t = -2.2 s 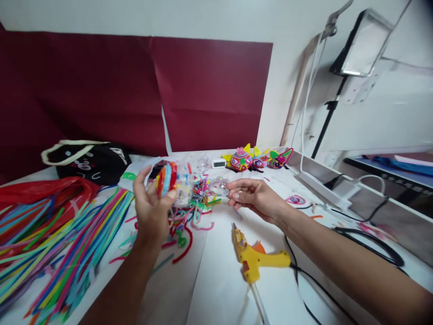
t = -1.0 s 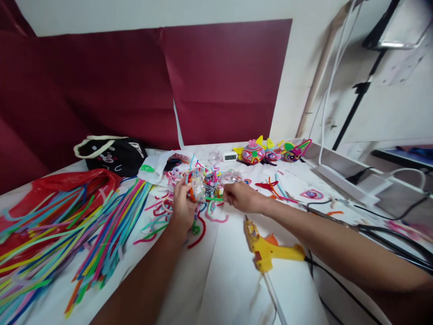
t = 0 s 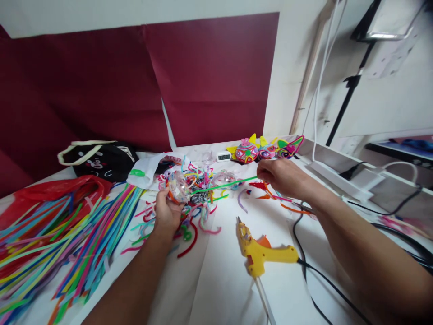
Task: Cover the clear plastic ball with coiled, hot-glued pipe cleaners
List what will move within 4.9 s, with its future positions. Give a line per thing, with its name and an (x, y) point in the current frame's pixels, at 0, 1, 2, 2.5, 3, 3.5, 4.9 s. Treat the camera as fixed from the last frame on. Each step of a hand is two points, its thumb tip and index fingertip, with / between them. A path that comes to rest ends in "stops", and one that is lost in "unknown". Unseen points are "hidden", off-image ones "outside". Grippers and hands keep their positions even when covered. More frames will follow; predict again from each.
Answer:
clear plastic ball with coiled pipe cleaners: (178, 190) (206, 172) (229, 167) stops
green pipe cleaner: (224, 186) (268, 116) (299, 126) (298, 128) (301, 125) (296, 126) (260, 182)
yellow hot glue gun: (257, 253) (257, 253) (257, 253) (257, 253) (257, 253) (257, 253) (256, 243)
left hand: (169, 187)/(171, 184) (203, 175)/(192, 153) (235, 181)/(215, 140) (237, 179)/(213, 139) (234, 180)/(213, 139) (233, 176)/(212, 143) (231, 168)/(213, 148)
right hand: (264, 173)/(260, 179) (259, 163)/(264, 161) (263, 163)/(270, 154) (263, 165)/(268, 154) (262, 164)/(266, 157) (263, 162)/(268, 156) (281, 262)/(258, 241)

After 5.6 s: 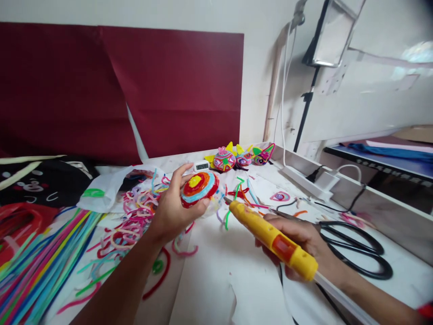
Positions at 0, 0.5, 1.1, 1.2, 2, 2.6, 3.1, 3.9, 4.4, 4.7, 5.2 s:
clear plastic ball with coiled pipe cleaners: (202, 192) (210, 195) (210, 195) (209, 195) (210, 196) (210, 195) (210, 196) (211, 197) stops
yellow hot glue gun: (271, 237) (272, 246) (275, 245) (275, 245) (272, 248) (274, 249) (276, 244) (273, 254) (273, 247) (277, 244) (277, 237)
left hand: (208, 199)/(192, 165) (218, 205)/(201, 168) (219, 205)/(201, 168) (219, 206)/(201, 168) (218, 205)/(202, 168) (219, 206)/(201, 167) (220, 205)/(201, 167) (220, 207)/(202, 168) stops
right hand: (283, 275)/(259, 245) (290, 298)/(263, 247) (284, 285)/(267, 248) (284, 284)/(267, 248) (287, 297)/(268, 253) (283, 286)/(268, 254) (284, 280)/(271, 247) (280, 282)/(271, 261) (283, 286)/(272, 255) (287, 281)/(275, 251) (283, 272)/(278, 249)

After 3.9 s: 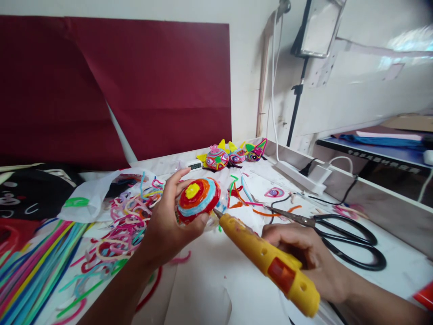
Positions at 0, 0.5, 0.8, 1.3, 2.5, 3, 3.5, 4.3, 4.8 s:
clear plastic ball with coiled pipe cleaners: (199, 200) (199, 200) (199, 201) (201, 203) (200, 201) (200, 202) (200, 202) (186, 191) (182, 191)
yellow hot glue gun: (266, 258) (266, 250) (270, 247) (270, 239) (270, 252) (267, 258) (270, 251) (231, 289) (229, 294)
left hand: (208, 211)/(189, 170) (209, 211)/(188, 170) (209, 211)/(188, 170) (209, 213)/(188, 170) (209, 212)/(188, 170) (209, 213)/(188, 170) (209, 211)/(189, 170) (196, 197)/(165, 158) unknown
right hand: (273, 290)/(263, 266) (276, 294)/(264, 261) (280, 288)/(267, 255) (277, 278)/(270, 252) (280, 288)/(269, 263) (275, 293)/(269, 270) (276, 284)/(268, 258) (243, 308)/(231, 280) (225, 222)/(218, 224)

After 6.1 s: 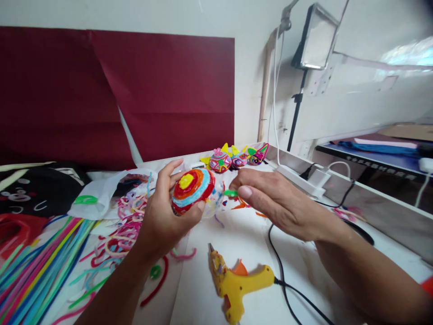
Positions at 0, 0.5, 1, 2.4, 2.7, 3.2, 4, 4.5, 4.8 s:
clear plastic ball with coiled pipe cleaners: (196, 192) (201, 197) (203, 200) (203, 200) (201, 200) (205, 204) (209, 214) stops
green pipe cleaner: (231, 193) (244, 198) (242, 201) (239, 202) (236, 201) (241, 195) (242, 200) (229, 227) (226, 224)
left hand: (203, 201)/(182, 162) (210, 209)/(191, 164) (211, 213)/(194, 166) (214, 211)/(195, 167) (209, 212)/(193, 165) (212, 214)/(197, 166) (216, 227)/(208, 170) (213, 232)/(209, 172) (209, 231)/(205, 173)
right hand: (235, 192)/(235, 206) (226, 207)/(232, 212) (224, 208)/(230, 213) (219, 208)/(228, 213) (222, 210)/(228, 207) (228, 199)/(232, 202) (226, 218)/(236, 203) (229, 226)/(235, 201) (228, 218)/(226, 189)

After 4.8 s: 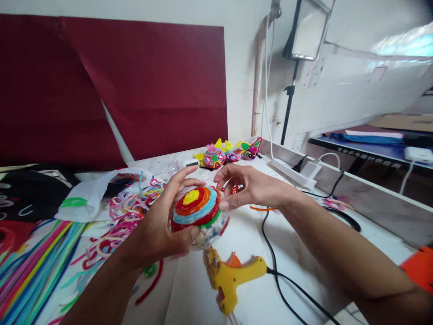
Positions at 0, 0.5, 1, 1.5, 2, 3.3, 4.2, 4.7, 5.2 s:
clear plastic ball with coiled pipe cleaners: (199, 213) (199, 213) (198, 216) (199, 216) (197, 206) (196, 202) stops
green pipe cleaner: (214, 220) (214, 221) (212, 223) (209, 225) (205, 215) (205, 210) stops
left hand: (199, 227)/(195, 169) (198, 228)/(197, 171) (199, 227)/(193, 170) (197, 228)/(189, 170) (195, 212)/(175, 162) (194, 206)/(178, 164) (193, 206)/(181, 165) stops
right hand: (218, 214)/(217, 185) (219, 215)/(198, 187) (219, 218)/(200, 197) (220, 227)/(206, 195) (213, 210)/(206, 185) (211, 209)/(209, 183) (210, 205)/(208, 185) stops

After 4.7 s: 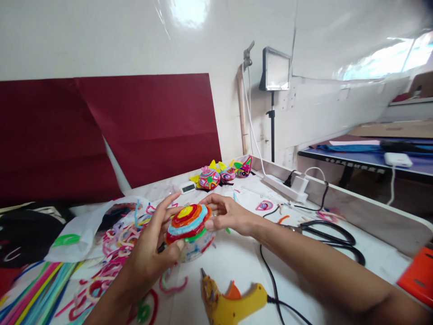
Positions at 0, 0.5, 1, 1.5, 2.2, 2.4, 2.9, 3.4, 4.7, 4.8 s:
left hand: (187, 235)/(178, 195) (185, 233)/(177, 196) (185, 234)/(177, 195) (185, 235)/(179, 195) (191, 232)/(179, 195) (191, 232)/(179, 195) (190, 227)/(178, 196) (197, 227)/(181, 196) (198, 221)/(183, 197) (195, 219)/(183, 198)
right hand: (202, 231)/(201, 210) (202, 232)/(201, 210) (202, 232)/(201, 210) (202, 232)/(202, 209) (202, 235)/(203, 209) (202, 235)/(201, 209) (202, 236)/(204, 203) (198, 238)/(203, 205) (194, 240)/(203, 206) (191, 239)/(204, 204)

